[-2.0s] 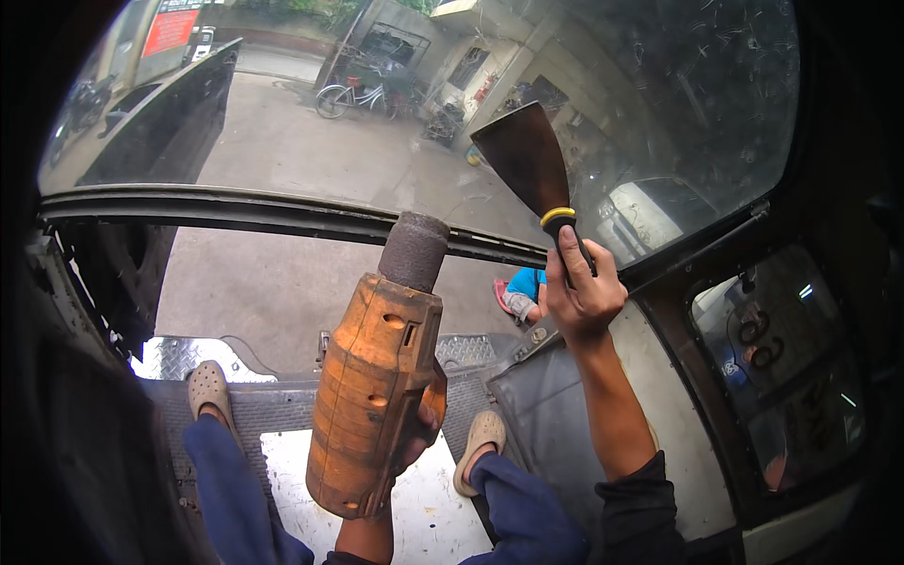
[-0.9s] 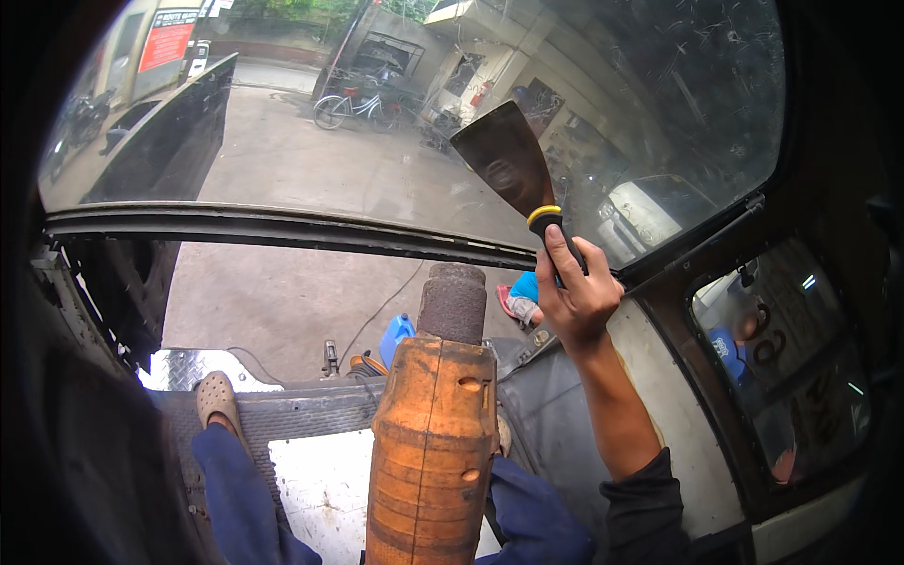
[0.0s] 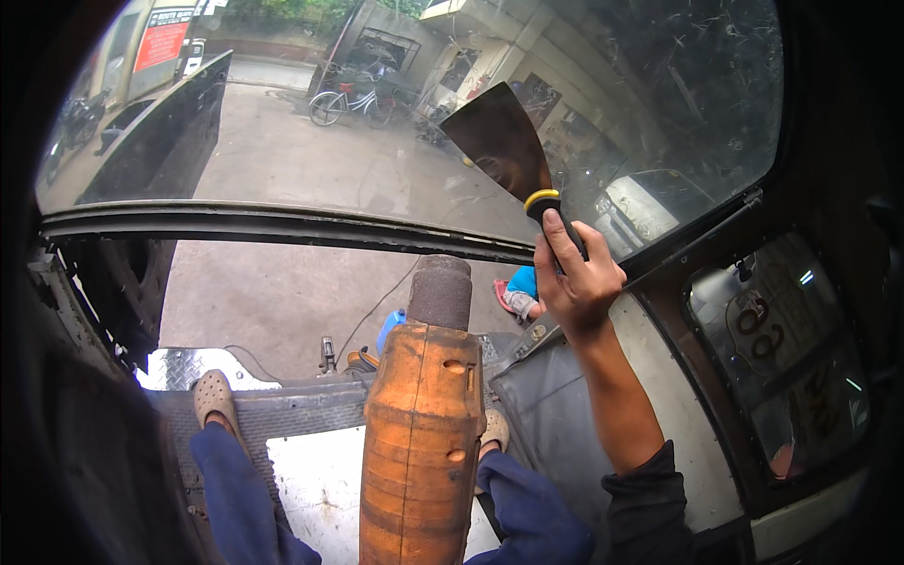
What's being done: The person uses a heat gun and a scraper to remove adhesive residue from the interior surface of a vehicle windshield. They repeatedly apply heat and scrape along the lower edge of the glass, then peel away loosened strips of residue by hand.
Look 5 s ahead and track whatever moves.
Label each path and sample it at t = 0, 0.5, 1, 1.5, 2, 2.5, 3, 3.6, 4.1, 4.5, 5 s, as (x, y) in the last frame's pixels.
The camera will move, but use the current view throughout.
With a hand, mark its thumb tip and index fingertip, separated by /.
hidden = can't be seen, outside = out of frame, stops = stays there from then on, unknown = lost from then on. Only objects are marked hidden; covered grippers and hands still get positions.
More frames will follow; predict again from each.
orange heat gun: (424, 417) (416, 414) (414, 412) (408, 409) (415, 409) (412, 407) (416, 407) (388, 390) (395, 361) (392, 352) (339, 303)
scraper with black and yellow handle: (535, 189) (535, 200) (540, 202) (537, 198) (537, 188) (545, 203) (536, 187) (531, 198) (527, 207) (525, 195) (525, 208)
left hand: (382, 448)/(410, 413) (383, 450)/(410, 415) (390, 453)/(415, 417) (386, 454)/(412, 418) (393, 459)/(414, 422) (390, 457)/(409, 421) (395, 458)/(413, 421) (395, 459)/(408, 422) (398, 462)/(408, 423) (394, 457)/(401, 418) (330, 381)/(342, 346)
right hand: (543, 238)/(547, 213) (542, 244)/(545, 220) (544, 240)/(548, 215) (543, 242)/(548, 218) (552, 241)/(553, 214) (552, 242)/(556, 219) (546, 236)/(549, 210) (535, 245)/(540, 219) (526, 248)/(537, 223) stops

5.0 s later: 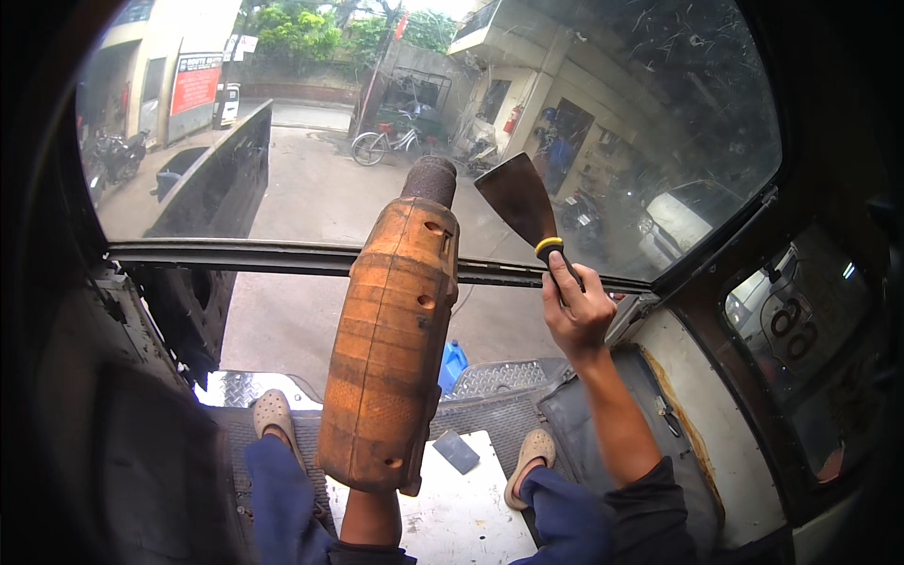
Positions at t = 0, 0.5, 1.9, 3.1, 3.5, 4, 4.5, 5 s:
orange heat gun: (394, 325) (394, 308) (343, 315) (323, 316) (311, 315) (305, 328) (310, 328) (311, 335)
scraper with black and yellow handle: (544, 237) (525, 230) (500, 229) (504, 224) (490, 209) (530, 256) (567, 222) (587, 202)
left hand: (386, 388)/(397, 361) (458, 360)/(444, 335) (387, 382)/(378, 351) (364, 391)/(361, 353) (350, 392)/(349, 354) (349, 403)/(343, 359) (355, 404)/(349, 362) (354, 408)/(350, 368)
right hand: (548, 273)/(551, 250) (535, 276)/(540, 247) (508, 273)/(514, 249) (507, 271)/(513, 247) (490, 260)/(498, 231) (551, 289)/(572, 269) (600, 251)/(622, 234) (623, 233)/(654, 218)

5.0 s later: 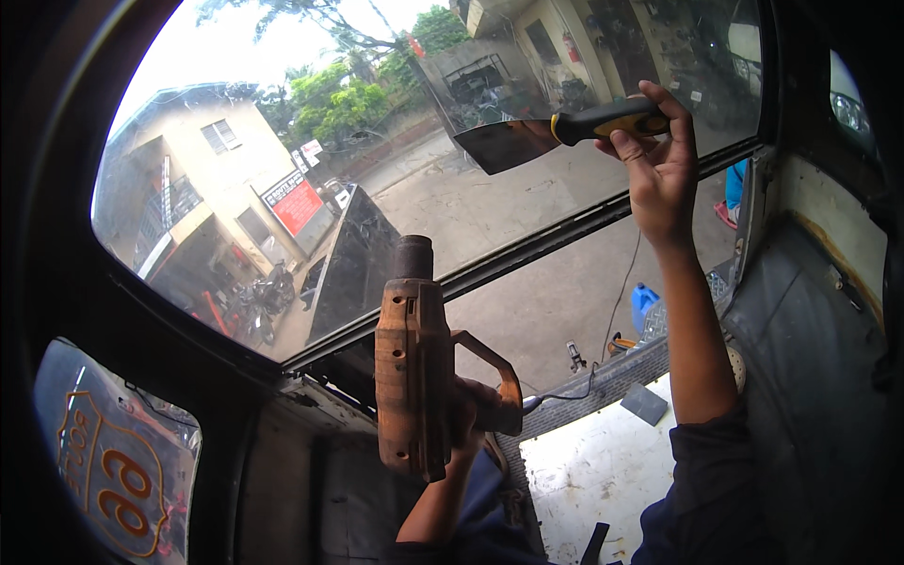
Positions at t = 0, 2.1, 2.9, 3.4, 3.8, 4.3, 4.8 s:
orange heat gun: (417, 363) hidden hidden (379, 438) (374, 431) (378, 428) (380, 425)
scraper with black and yellow handle: (552, 131) (531, 132) (529, 130) (520, 142) (528, 140) (532, 138) (510, 154)
right hand: (614, 130)/(634, 87) (585, 148)/(613, 113) (585, 145)/(618, 110) (576, 155)/(605, 119) (581, 153)/(609, 119) (585, 156)/(610, 122) (566, 168)/(585, 133)

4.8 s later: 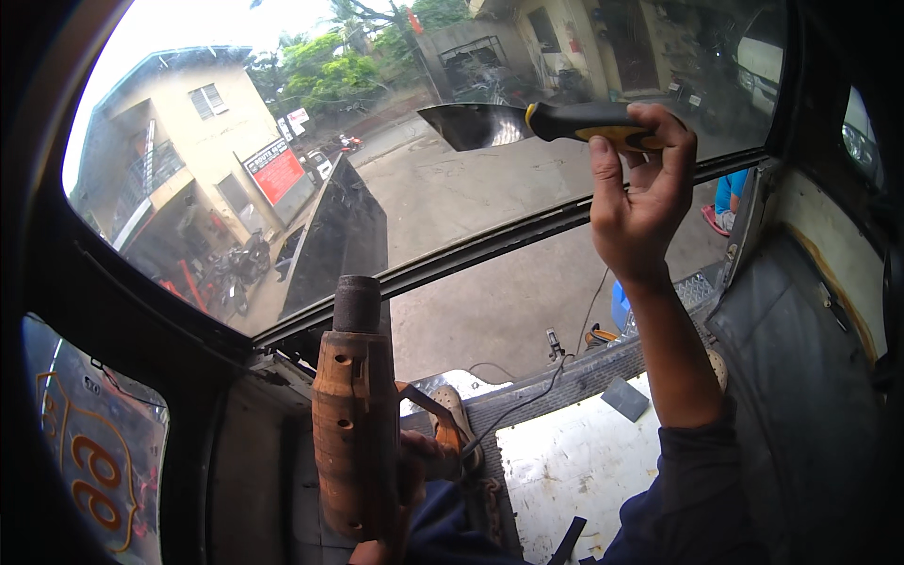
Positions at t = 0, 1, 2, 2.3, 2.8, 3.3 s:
orange heat gun: (357, 414) (371, 414) (369, 409) (376, 408) (371, 405) (378, 404)
scraper with black and yellow handle: (533, 121) (515, 133) (548, 124) (531, 136) stops
left hand: (415, 465)/(403, 432) (417, 452)/(416, 433) (427, 449)/(416, 421) (422, 458)/(418, 418) stops
right hand: (592, 146)/(620, 111) (590, 147)/(609, 113) (610, 145)/(639, 114) (596, 149)/(626, 116) (603, 148)/(637, 117) (597, 147)/(627, 117)

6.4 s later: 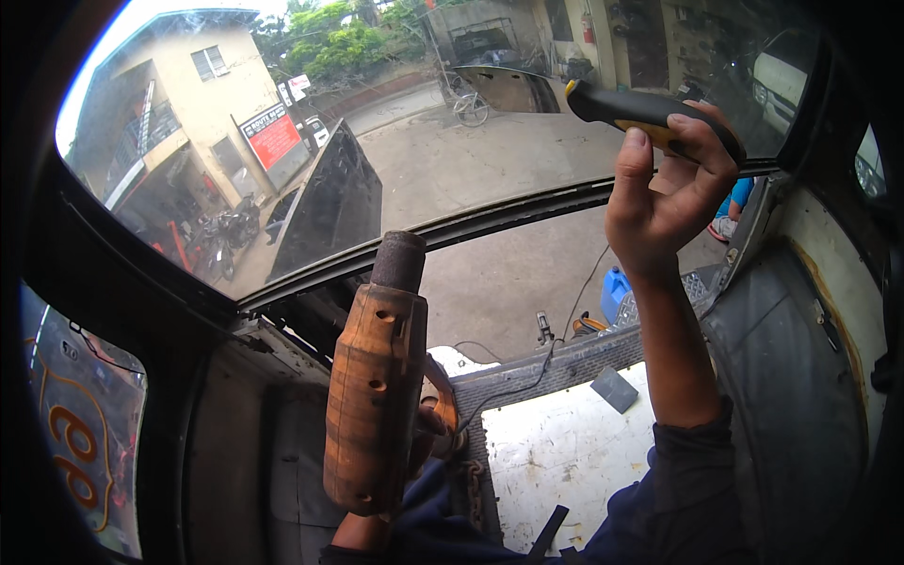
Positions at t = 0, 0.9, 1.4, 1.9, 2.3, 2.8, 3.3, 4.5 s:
orange heat gun: hidden hidden (382, 358) (378, 354) (377, 353) (381, 349) (381, 349) (360, 360)
scraper with black and yellow handle: (572, 97) (561, 93) (563, 96) (561, 91) (559, 95) (559, 97) (565, 88) (546, 79)
right hand: (624, 134)/(660, 116) (615, 135)/(652, 118) (615, 140)/(637, 122) (606, 132)/(621, 111) (609, 130)/(636, 117) (602, 138)/(629, 127) (601, 142)/(624, 133) (584, 122)/(603, 101)

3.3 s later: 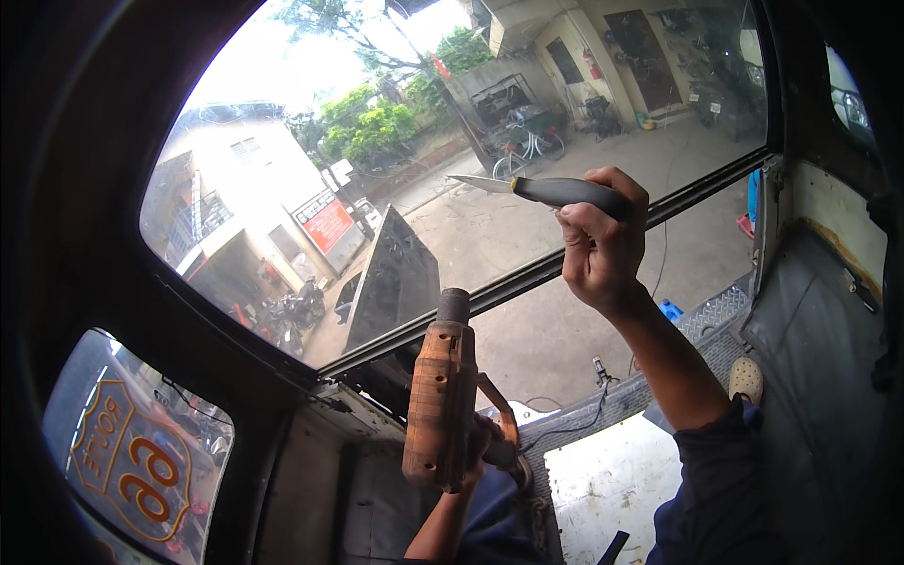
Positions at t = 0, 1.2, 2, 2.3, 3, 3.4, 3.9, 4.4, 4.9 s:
orange heat gun: (442, 393) (426, 402) (424, 400) (424, 393) (415, 402) (413, 405) (417, 407) (421, 406) (425, 406)
scraper with black and yellow handle: (517, 186) (501, 186) (519, 193) (526, 193) (554, 182) (537, 188) stops
left hand: (481, 435)/(474, 417) (468, 444)/(458, 423) (469, 443)/(461, 420) (467, 433)/(457, 410) (461, 439)/(450, 417) (456, 444)/(446, 421) (458, 448)/(450, 425) (464, 447)/(454, 426) (469, 448)/(458, 426)
right hand: (555, 212)/(556, 206) (537, 204)/(533, 193) (564, 200)/(568, 186) (574, 208)/(581, 195) (594, 197)/(620, 162) (587, 195)/(617, 161) (581, 197)/(613, 164) stops

